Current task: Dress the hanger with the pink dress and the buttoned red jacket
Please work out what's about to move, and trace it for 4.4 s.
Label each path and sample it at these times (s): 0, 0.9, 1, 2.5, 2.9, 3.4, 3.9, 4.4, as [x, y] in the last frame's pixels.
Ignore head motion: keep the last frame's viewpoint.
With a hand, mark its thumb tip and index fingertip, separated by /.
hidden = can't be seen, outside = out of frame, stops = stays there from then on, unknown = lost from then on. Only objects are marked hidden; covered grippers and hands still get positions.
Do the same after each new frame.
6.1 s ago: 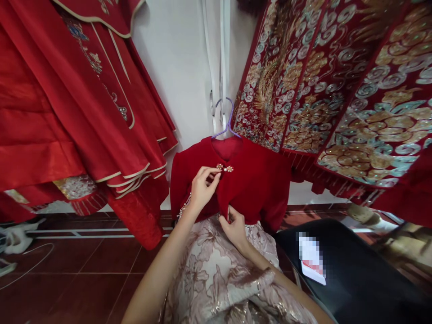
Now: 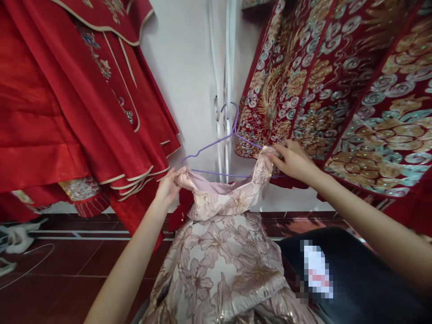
left hand: [184, 173]/[180, 166] [191, 164]/[187, 160] [189, 175]/[180, 166] outside outside/[230, 279] unknown
right hand: [268, 155]/[272, 156] [272, 155]/[270, 155] [279, 164]/[278, 153] [302, 295]/[278, 251] unknown

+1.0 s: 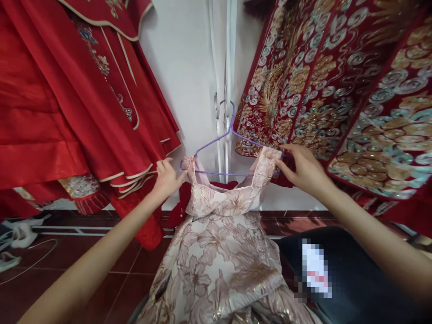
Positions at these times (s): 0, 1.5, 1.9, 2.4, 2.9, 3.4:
left hand: [189, 173]/[179, 164] outside outside/[228, 278] unknown
right hand: [280, 163]/[278, 152] [300, 295]/[276, 251] unknown

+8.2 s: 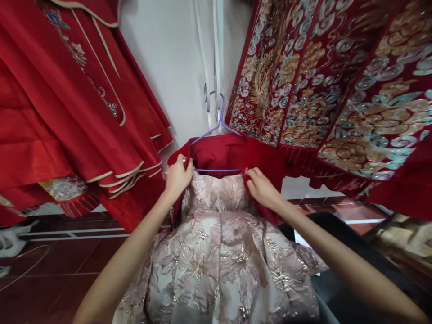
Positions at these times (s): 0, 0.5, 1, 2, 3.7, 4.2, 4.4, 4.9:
red buttoned jacket: [223, 157] [228, 162] [229, 166] [226, 166] [227, 177] stops
left hand: [193, 163]/[190, 162] [217, 174]/[212, 173] [220, 177]/[218, 172] [221, 176]/[223, 175] [223, 200]/[225, 195] [200, 192]/[197, 186] [201, 192]/[199, 186] [200, 189]/[201, 185]
right hand: [247, 181]/[243, 182] [242, 186]/[244, 169] [230, 175]/[227, 171] [226, 174]/[227, 162] [204, 203]/[204, 190] [206, 189]/[205, 183] [204, 187]/[202, 184] [205, 186]/[202, 185]

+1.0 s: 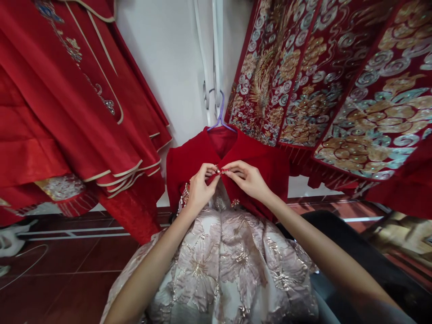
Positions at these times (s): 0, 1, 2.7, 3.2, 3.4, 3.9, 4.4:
red buttoned jacket: [227, 164] [225, 164] [226, 175] stops
left hand: [219, 175]/[217, 170] [220, 174]/[222, 173] [222, 198]/[224, 193] [199, 190]/[195, 184] [200, 190]/[198, 184] [199, 187]/[200, 183] [192, 198]/[190, 195]
right hand: [229, 173]/[226, 169] [225, 172]/[226, 159] [203, 201]/[203, 188] [205, 187]/[204, 181] [203, 185]/[201, 182] [204, 184]/[200, 183] [215, 188]/[209, 187]

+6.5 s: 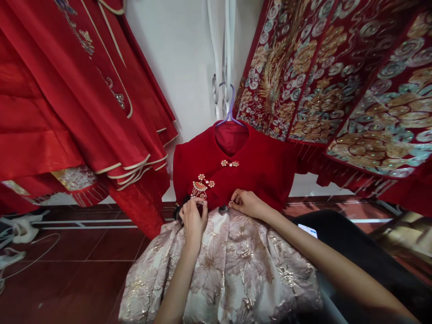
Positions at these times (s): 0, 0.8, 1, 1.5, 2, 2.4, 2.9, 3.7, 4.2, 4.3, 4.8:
left hand: [204, 203]/[202, 202] [205, 205]/[204, 200] [208, 205]/[205, 199] [208, 201]/[204, 197] [206, 202]/[203, 198] [207, 201]/[206, 199] [210, 201]/[208, 199] [204, 178]/[205, 177] [204, 176]/[204, 175] [205, 177]/[204, 176] [218, 157]/[221, 159]
right hand: [231, 205]/[231, 203] [230, 205]/[230, 203] [217, 200]/[218, 197] [209, 197]/[208, 195] [211, 196]/[208, 195] [250, 191]/[246, 190] [247, 196]/[243, 195] [249, 198]/[245, 196] [248, 199]/[243, 198] [248, 199]/[243, 199] [251, 196]/[248, 195]

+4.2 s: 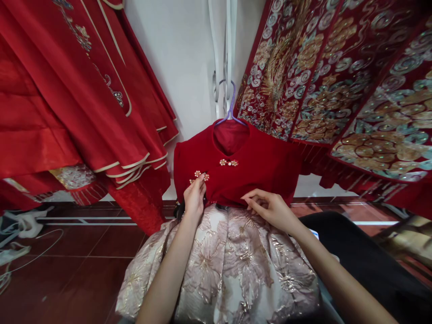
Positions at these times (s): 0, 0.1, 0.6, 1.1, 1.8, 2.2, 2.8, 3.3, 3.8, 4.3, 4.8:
red buttoned jacket: [233, 168] [233, 168] [235, 168] [237, 168] [236, 153] [238, 145] [234, 150] [175, 202] stops
pink floral dress: [223, 259] [223, 259] [223, 259] [223, 259] [223, 259] [223, 259] [228, 234] [226, 233] [227, 234] [224, 237] [225, 237]
left hand: [203, 177]/[204, 176] [204, 177]/[204, 176] [217, 157]/[221, 159] [233, 165]/[232, 165] [208, 157]/[210, 159] [198, 149]/[195, 147] [197, 141]/[188, 152] [186, 143]/[183, 152] unknown
right hand: [248, 201]/[243, 200] [248, 201]/[243, 201] [251, 198]/[248, 197] [259, 194]/[254, 193] [235, 170]/[258, 152] [260, 158]/[279, 141] [266, 149]/[280, 154] [278, 162]/[283, 161] [280, 147]/[275, 147] [282, 183]/[283, 183] [288, 191]/[280, 194]

